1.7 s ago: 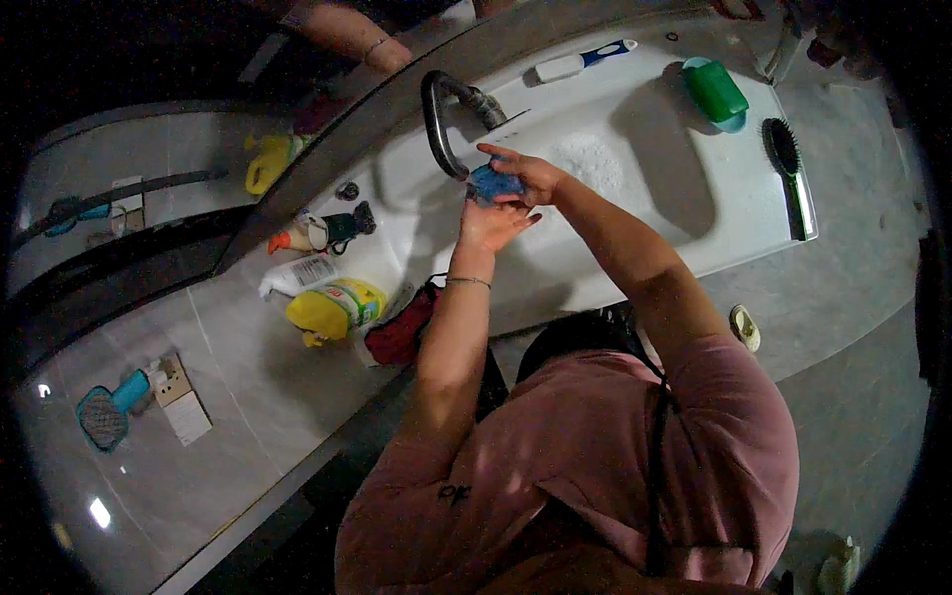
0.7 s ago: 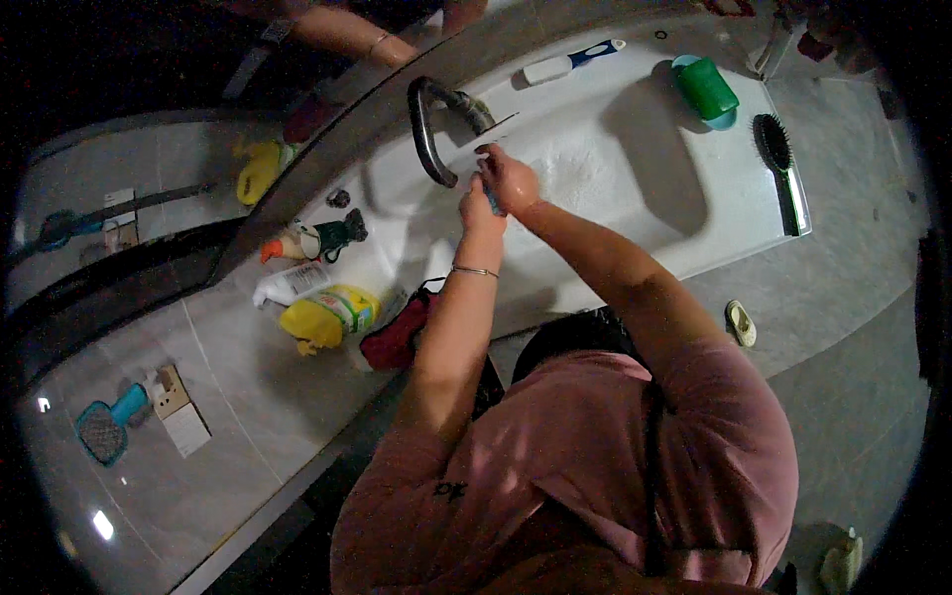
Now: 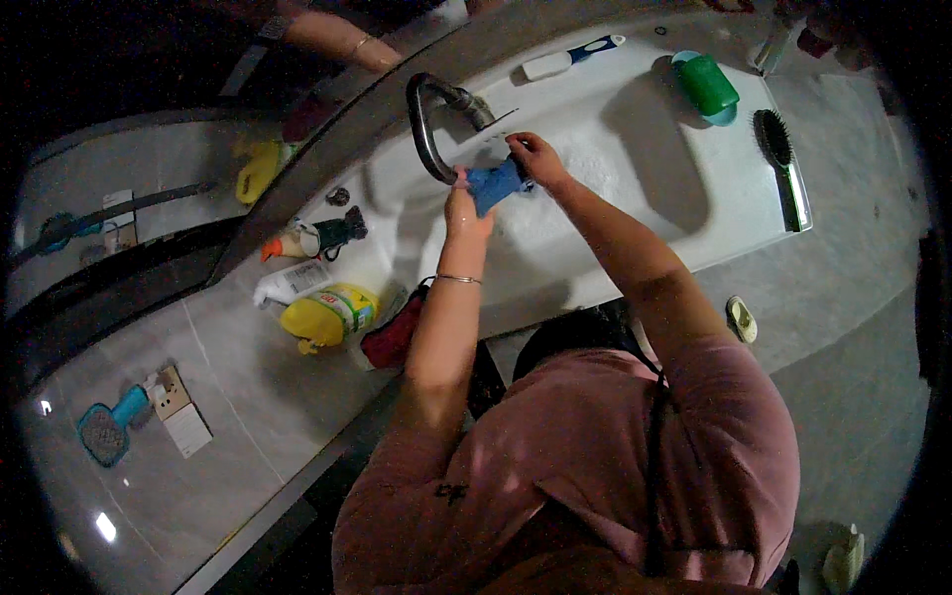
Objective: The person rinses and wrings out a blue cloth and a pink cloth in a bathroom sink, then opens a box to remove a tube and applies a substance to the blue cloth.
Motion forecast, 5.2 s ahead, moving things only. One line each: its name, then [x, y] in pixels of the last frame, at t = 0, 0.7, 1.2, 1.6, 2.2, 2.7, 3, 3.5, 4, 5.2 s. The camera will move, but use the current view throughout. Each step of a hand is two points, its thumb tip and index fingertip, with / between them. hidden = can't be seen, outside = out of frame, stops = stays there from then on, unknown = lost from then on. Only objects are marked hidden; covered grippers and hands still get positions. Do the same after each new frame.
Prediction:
blue cloth: [495, 184] [493, 181] [523, 191] [519, 213] [489, 204] [490, 189] [493, 228] [495, 214] [500, 200] [474, 207]
left hand: [455, 162]/[472, 164] [450, 188]/[483, 188] [504, 176]/[519, 170] [507, 193]/[523, 189] [507, 211]/[503, 219] [504, 209]/[503, 198] [488, 219]/[492, 215] [464, 191]/[462, 186] [477, 192]/[463, 167] [405, 189]/[414, 179]
right hand: [509, 139]/[507, 132] [482, 191]/[484, 170] [526, 151]/[531, 150] [495, 176]/[481, 180] [470, 185]/[459, 183] [484, 186]/[492, 174] [499, 200]/[487, 191] [513, 210]/[500, 206] [501, 201]/[505, 201] [505, 188]/[498, 170]

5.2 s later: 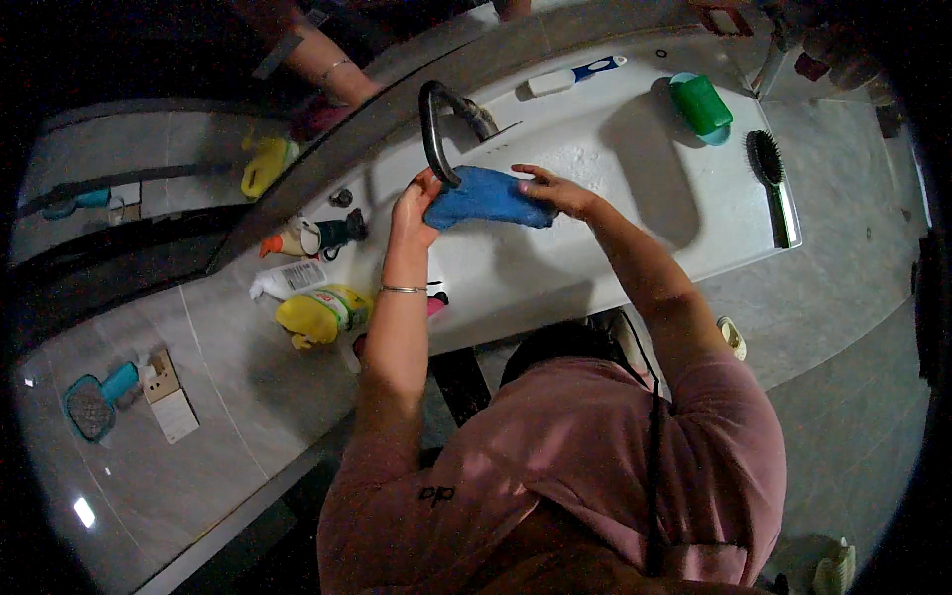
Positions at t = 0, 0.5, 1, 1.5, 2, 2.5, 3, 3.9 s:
blue cloth: [489, 199] [477, 190] [510, 189] [506, 205] [502, 226] [485, 220] [474, 198] [504, 210]
left hand: [427, 174]/[436, 166] [430, 156]/[446, 151] [455, 179]/[479, 182] [491, 177]/[496, 181] [503, 208]/[518, 206] [515, 226]/[511, 227] [464, 184]/[477, 197] [466, 182]/[482, 174]
right hand: [521, 184]/[515, 168] [499, 221]/[492, 182] [480, 210]/[468, 189] [496, 166]/[490, 174] [478, 194]/[461, 189] [471, 199]/[467, 201] [480, 172]/[482, 172] [509, 181]/[495, 195]

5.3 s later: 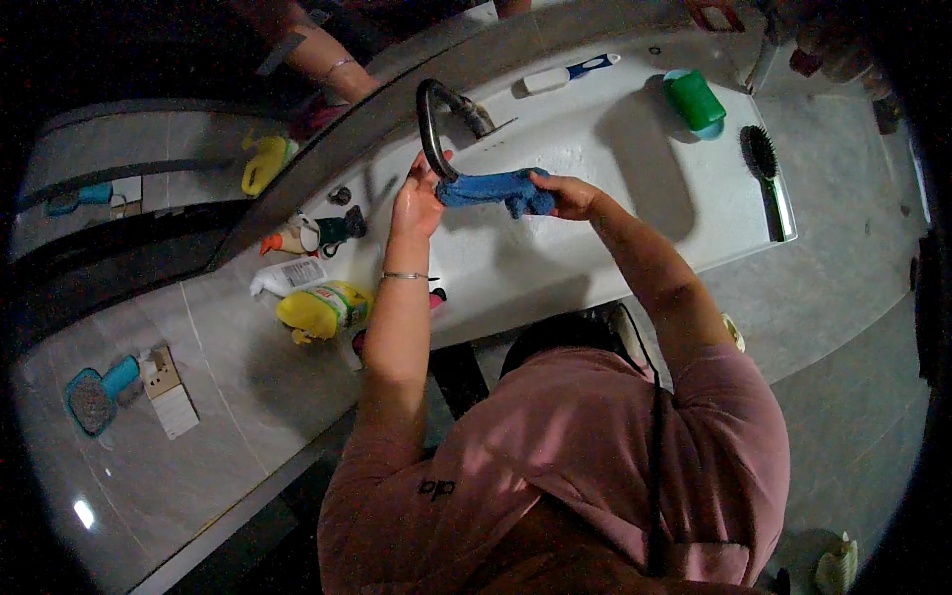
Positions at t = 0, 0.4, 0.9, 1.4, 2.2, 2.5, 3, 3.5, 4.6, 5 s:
blue cloth: [495, 190] [502, 170] [514, 203] [496, 208] [489, 238] [487, 247] [371, 370] [358, 345] stops
pink and black cloth: [360, 344] [360, 344] [360, 344] [360, 344] [360, 344] [360, 344] [360, 344] [316, 403] [426, 343] [422, 364]
small clear plastic case: [384, 308] [384, 308] [384, 308] [384, 308] [384, 308] [384, 308] [384, 308] [384, 308] [477, 256] [466, 267]
left hand: [417, 160]/[433, 148] [442, 181]/[461, 180] [488, 191]/[498, 180] [470, 200]/[496, 188] [497, 235]/[491, 238] [448, 291]/[442, 293] [355, 384]/[347, 383] [345, 370]/[336, 372] [435, 279]/[436, 267] [425, 299]/[423, 291]
right hand: [531, 173]/[513, 184] [476, 194]/[486, 185] [495, 168]/[493, 184] [473, 179]/[457, 180] [458, 216]/[466, 215] [424, 250]/[431, 254] [391, 370]/[380, 367] [387, 373]/[382, 368] [456, 349]/[442, 328] [450, 358]/[438, 343]

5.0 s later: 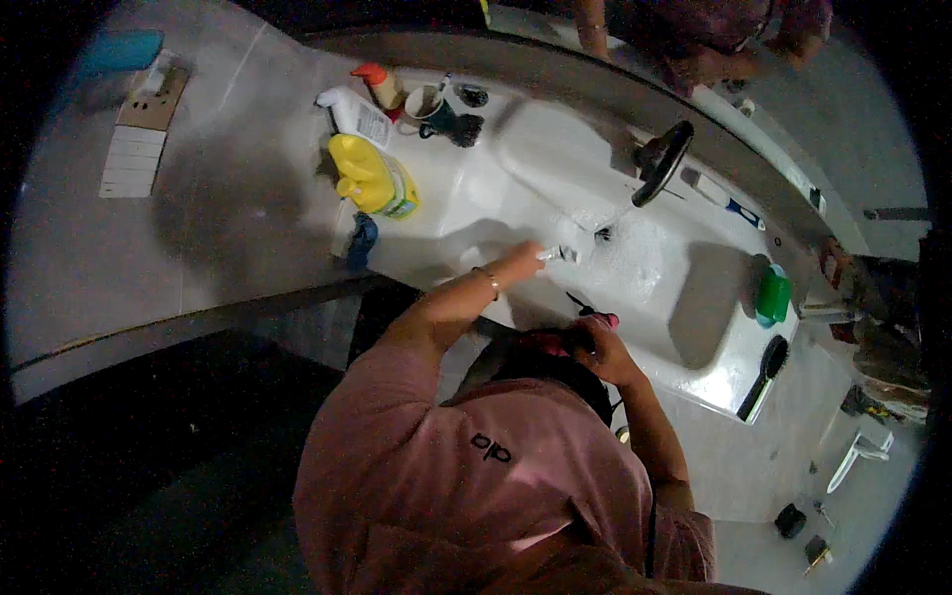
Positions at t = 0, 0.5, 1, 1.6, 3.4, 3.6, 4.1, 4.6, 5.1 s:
pink and black cloth: [565, 338] [549, 346] [605, 329] [738, 333] [685, 179] [694, 188] [688, 177] stops
white and blue scrub brush: [726, 201] [726, 201] [726, 201] [726, 201] [613, 302] [616, 295] [614, 290] [626, 301] [614, 288]
small clear plastic case: [553, 254] [435, 174] [439, 145] stops
left hand: [536, 261]/[534, 251] [426, 173]/[432, 176] [493, 209]/[491, 197] [768, 264]/[780, 247] [722, 299]/[724, 298] [729, 292]/[733, 291] [728, 289]/[731, 289] [744, 304]/[749, 304] [731, 288]/[733, 289]
right hand: [578, 346]/[575, 324] [554, 360]/[551, 340] [646, 344]/[639, 331] [799, 356]/[796, 340] [714, 199]/[716, 183] [725, 213]/[725, 197] [721, 185]/[719, 170] [732, 193]/[737, 176] [729, 193]/[731, 183]

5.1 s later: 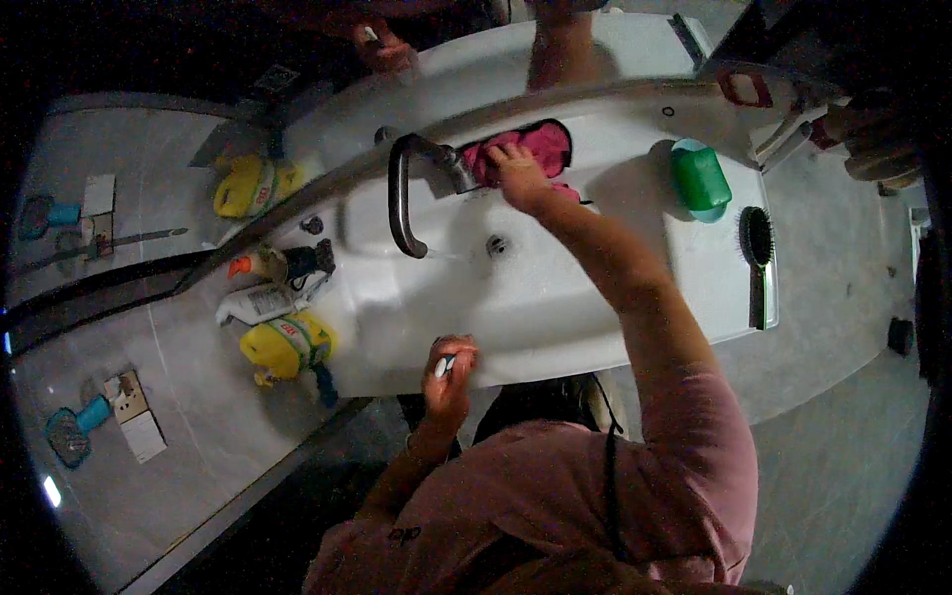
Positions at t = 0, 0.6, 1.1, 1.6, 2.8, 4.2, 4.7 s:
pink and black cloth: [521, 153] [523, 157] [540, 158] [544, 153] [717, 195] [617, 232] [446, 180]
white and blue scrub brush: [446, 363] [479, 344] [508, 343] [476, 351] [591, 149] [604, 126] [604, 126]
left hand: [464, 355]/[471, 352] [504, 332]/[511, 328] [536, 331]/[545, 327] [503, 337]/[511, 337] [604, 159]/[618, 151] [537, 275]/[547, 245] [356, 196]/[373, 195]
right hand: [498, 172]/[493, 157] [504, 175]/[493, 152] [520, 187]/[507, 159] [521, 172]/[514, 149] [740, 209]/[727, 172] [662, 226]/[632, 188] [457, 163]/[439, 155]

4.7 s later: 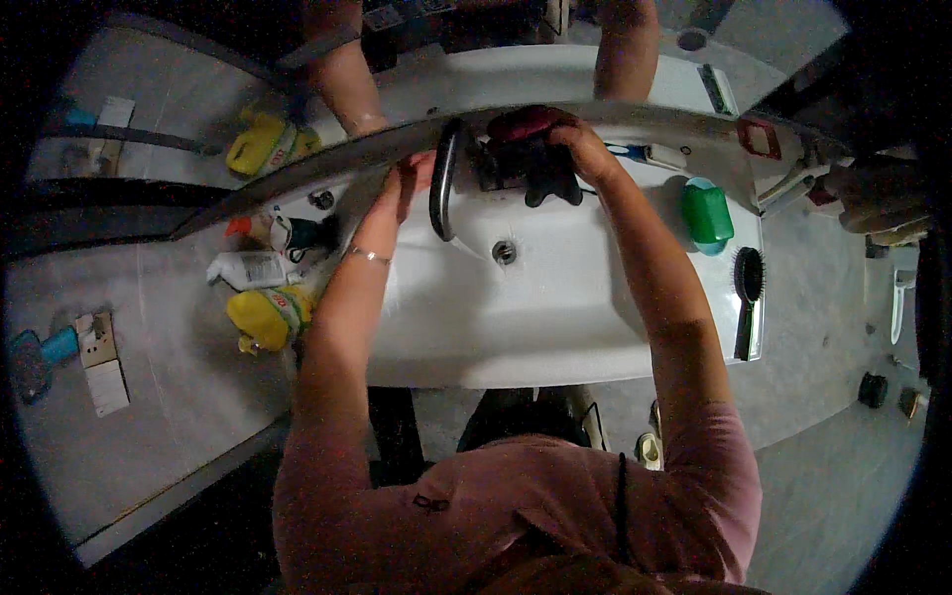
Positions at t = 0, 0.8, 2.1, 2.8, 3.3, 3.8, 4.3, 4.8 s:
pink and black cloth: [533, 149] [534, 151] [508, 155] [545, 161] [542, 159] [539, 158] [584, 144] [675, 193]
left hand: [428, 145]/[441, 151] [445, 105]/[456, 108] [469, 155]/[464, 153] [495, 170]/[494, 157] [494, 167]/[492, 156] [491, 167]/[491, 156] [442, 188]/[440, 168] [475, 210]/[482, 191]
right hand: [549, 135]/[530, 125] [546, 109]/[547, 97] [531, 154]/[523, 139] [538, 147]/[533, 135] [541, 143]/[531, 131] [538, 144]/[530, 130] [616, 144]/[614, 129] [698, 188]/[691, 166]

